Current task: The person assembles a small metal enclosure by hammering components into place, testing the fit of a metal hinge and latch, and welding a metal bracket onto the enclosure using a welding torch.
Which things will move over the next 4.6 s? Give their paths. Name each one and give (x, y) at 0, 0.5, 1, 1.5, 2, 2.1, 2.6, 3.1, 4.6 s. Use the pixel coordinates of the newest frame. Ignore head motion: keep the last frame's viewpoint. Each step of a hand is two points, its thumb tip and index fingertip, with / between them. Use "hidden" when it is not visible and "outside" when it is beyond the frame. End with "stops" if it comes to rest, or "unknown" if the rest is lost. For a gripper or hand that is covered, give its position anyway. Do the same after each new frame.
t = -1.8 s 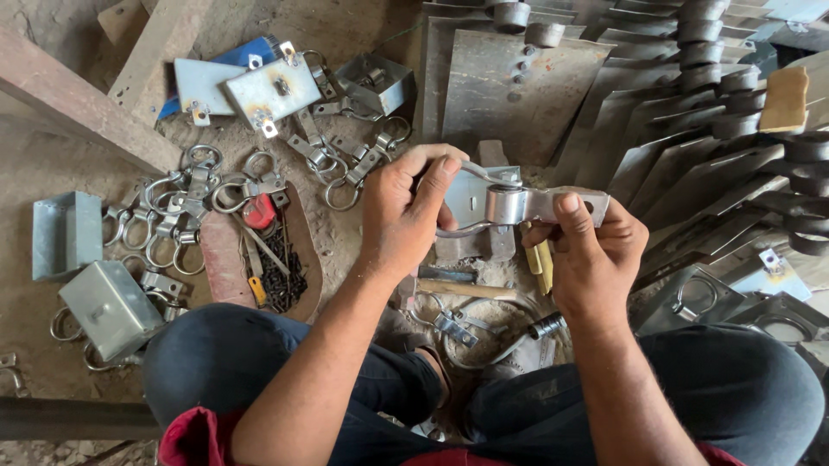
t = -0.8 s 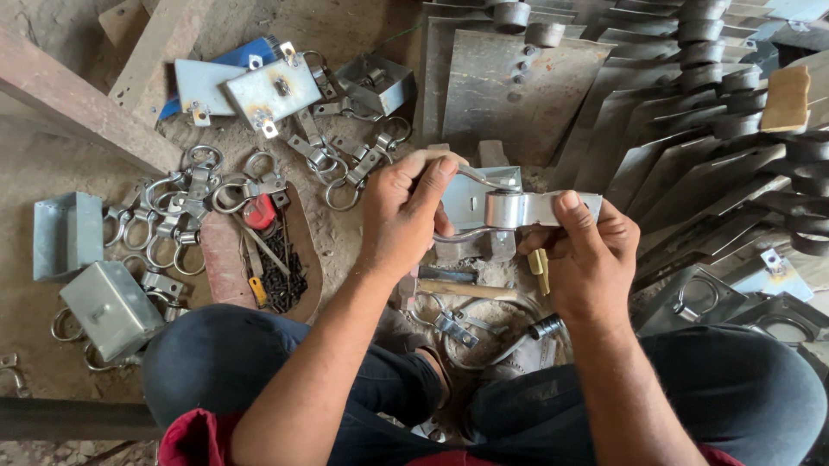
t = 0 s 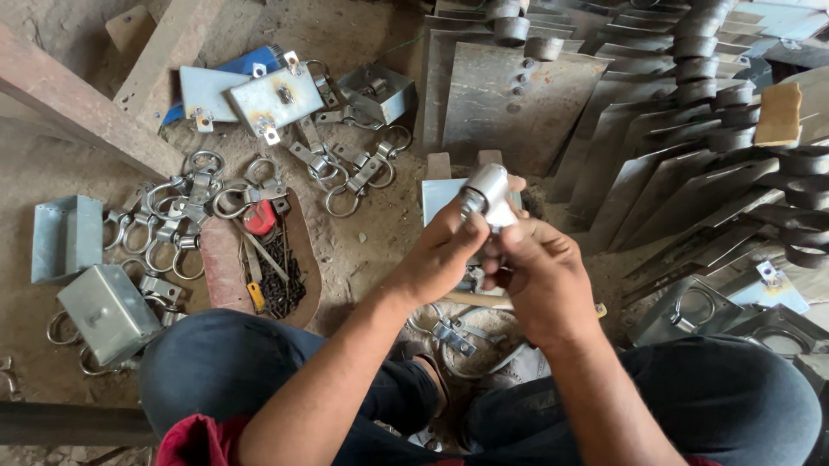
steel ring latch with hinged strap: (487, 201) (484, 207) (499, 242) (491, 229) (472, 234) (473, 234) (472, 235) (452, 203) (360, 181)
hammer with wooden handle: (466, 299) (466, 299) (466, 299) (466, 299) (466, 299) (466, 299) (466, 299) (440, 295) (438, 274)
left hand: (474, 220)/(519, 187) (441, 198)/(520, 195) (492, 282)/(486, 226) (483, 243)/(481, 242) (464, 217)/(463, 237) (464, 217)/(461, 239) (462, 211)/(458, 221) (433, 177)/(433, 196) (344, 158)/(337, 176)
right hand: (518, 232)/(503, 243) (480, 250)/(493, 253) (630, 209)/(571, 196) (568, 209)/(557, 177) (506, 222)/(503, 204) (497, 231)/(496, 212) (495, 227)/(487, 221) (469, 308)/(479, 287) (484, 263)/(503, 255)

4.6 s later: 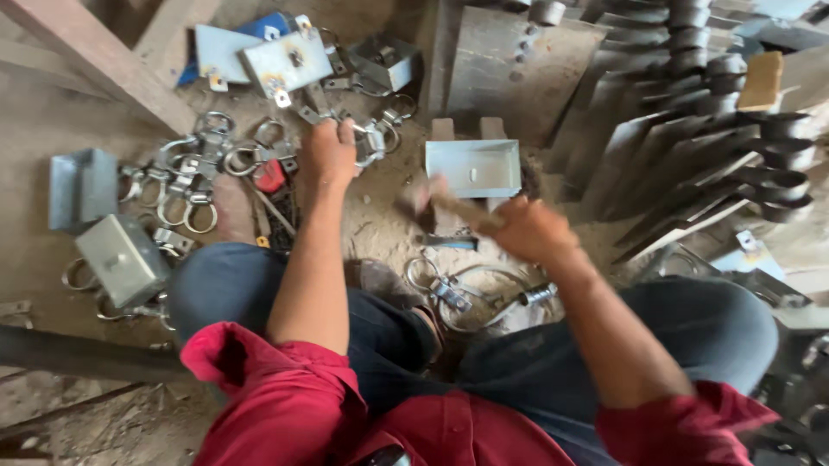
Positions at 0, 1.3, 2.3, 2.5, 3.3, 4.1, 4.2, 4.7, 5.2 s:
steel ring latch with hinged strap: (364, 142) (470, 174) (471, 170) (470, 169) (466, 169) (477, 173) (478, 170) (477, 171) (499, 159)
hammer with wooden handle: (447, 205) (619, 122) (524, 154) (527, 144) (513, 173) (635, 156) (534, 177) (550, 154) (541, 152)
left hand: (350, 117)/(342, 135) (456, 151)/(444, 160) (459, 143)/(446, 156) (459, 144)/(447, 157) (453, 144)/(442, 155) (467, 145)/(457, 156) (466, 145)/(455, 157) (464, 142)/(455, 157) (477, 144)/(476, 153)
right hand: (478, 227)/(497, 223) (580, 175)/(579, 198) (519, 188)/(528, 225) (521, 180)/(521, 209) (510, 205)/(532, 237) (567, 197)/(549, 214) (518, 211)/(526, 236) (528, 194)/(527, 218) (537, 205)/(541, 216)

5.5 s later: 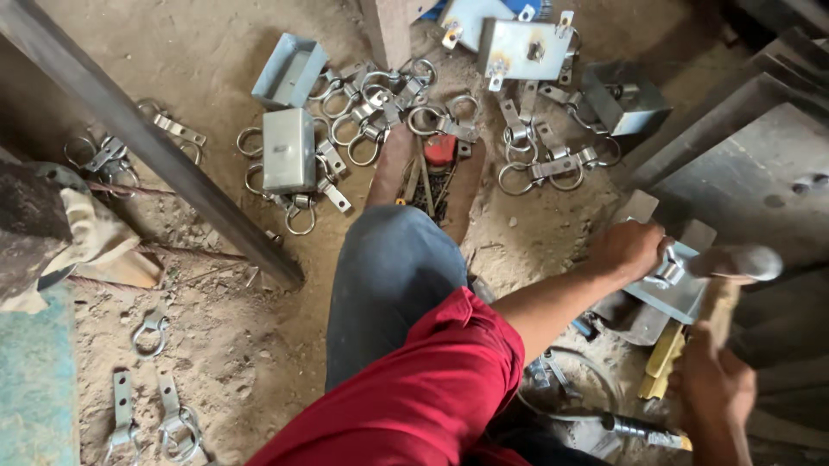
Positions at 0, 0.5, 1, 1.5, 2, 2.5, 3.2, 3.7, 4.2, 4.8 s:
steel ring latch with hinged strap: (666, 267) (639, 278) (634, 272) (631, 271) (631, 271) (631, 271) (631, 271) (617, 265) (643, 273) (640, 282)
small galvanized metal box: (674, 280) (674, 280) (674, 280) (659, 281) (660, 282) (656, 280) (648, 281) (662, 290) (670, 287) (658, 283)
hammer with wooden handle: (725, 287) (724, 307) (673, 294) (677, 296) (688, 296) (702, 298) (711, 280) outside outside outside
left hand: (672, 243)/(656, 244) (643, 254)/(632, 257) (616, 248)/(640, 215) (607, 255)/(602, 222) (607, 255)/(602, 228) (608, 252)/(603, 223) (598, 249)/(594, 221) (614, 239)/(621, 214) (649, 315)/(685, 264) (640, 326)/(656, 301)
right hand: (705, 327)/(690, 356) (696, 337)/(672, 356) (653, 324)/(647, 357) (661, 322)/(655, 349) (664, 327)/(659, 359) (676, 330)/(666, 361) (691, 317)/(672, 348) (785, 334)/(745, 357) (826, 351)/(773, 366) (817, 347)/(764, 363)

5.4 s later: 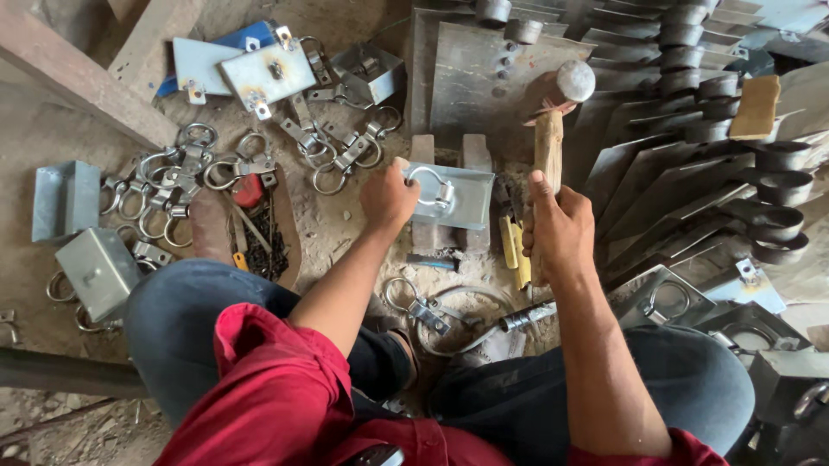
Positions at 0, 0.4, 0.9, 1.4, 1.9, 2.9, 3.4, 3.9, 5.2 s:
steel ring latch with hinged strap: (434, 189) (438, 195) (433, 196) (439, 201) (437, 209) (438, 169) (432, 180) (430, 172) (434, 163)
small galvanized metal box: (449, 197) (451, 194) (442, 198) (449, 191) (442, 199) (408, 166) (404, 172) (407, 171) (408, 165)
hammer with wooden handle: (553, 123) (540, 124) (546, 130) (517, 121) (460, 177) (459, 174) (456, 154) (470, 161) (465, 188)
left hand: (414, 179)/(406, 167) (425, 201)/(412, 191) (394, 200)/(407, 205) (422, 231)/(425, 226) (428, 244)/(427, 237) (392, 130)/(401, 142) (365, 124)/(376, 159) (354, 130)/(376, 165) (359, 125)/(381, 158)
right hand: (535, 173)/(527, 204) (527, 176)/(522, 208) (529, 180)/(523, 214) (513, 178)/(504, 208) (469, 216)/(474, 243) (466, 211)/(483, 238) (469, 205)/(490, 234) (478, 211)/(495, 238) (486, 231)/(507, 245)

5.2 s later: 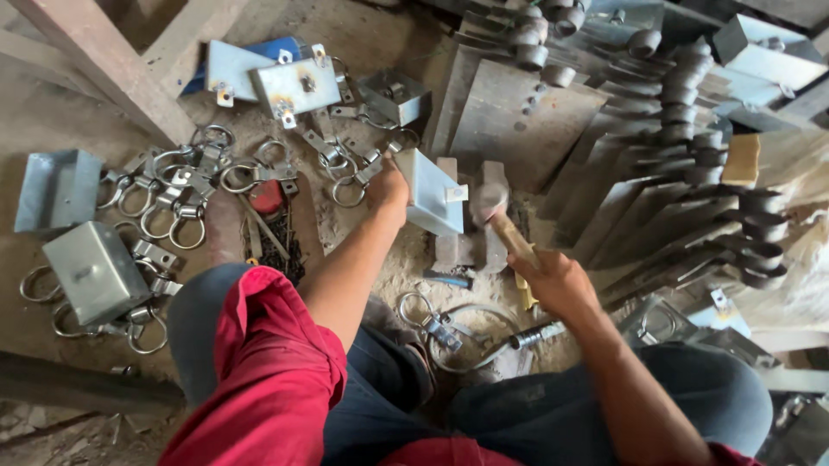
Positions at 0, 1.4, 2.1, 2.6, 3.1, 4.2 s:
hammer with wooden handle: (503, 220) (394, 310) stops
yellow and black welding electrode holder: (538, 335) (531, 339) (550, 244) (543, 238) (505, 254) (501, 253)
left hand: (387, 151)/(402, 184) (399, 151)/(400, 175) (399, 156)/(406, 185) stops
right hand: (509, 262)/(527, 276) (514, 348)/(521, 345) (566, 247)/(561, 247) (525, 253)/(537, 240) (474, 279)/(506, 260) (471, 275)/(497, 257)

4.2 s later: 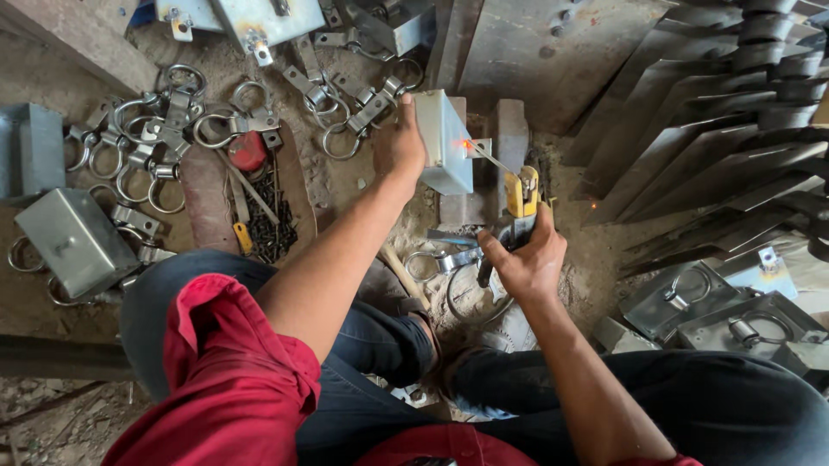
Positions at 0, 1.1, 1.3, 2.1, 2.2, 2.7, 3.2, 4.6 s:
steel ring latch with hinged strap: (479, 148) (478, 144) (477, 144) hidden hidden hidden (481, 140) (449, 143)
small galvanized metal box: (444, 142) (444, 137) (442, 138) (438, 134) (437, 133) (439, 132) (445, 139) (422, 146)
yellow and black welding electrode holder: (518, 214) (518, 215) (531, 214) (521, 213) (520, 217) (521, 217) (546, 209) (568, 201)
left hand: (406, 94)/(414, 130) (408, 92)/(415, 132) (404, 89)/(411, 116) (421, 100)/(412, 129) (416, 100)/(414, 136) (413, 93)/(414, 125) (408, 90)/(411, 127) (411, 112)/(381, 127)
right hand: (484, 233)/(516, 212) (487, 233)/(514, 214) (492, 230)/(522, 209) (487, 236)/(514, 216) (487, 237)/(513, 220) (491, 239)/(517, 223) (506, 223)/(531, 209) (526, 210)/(548, 205)

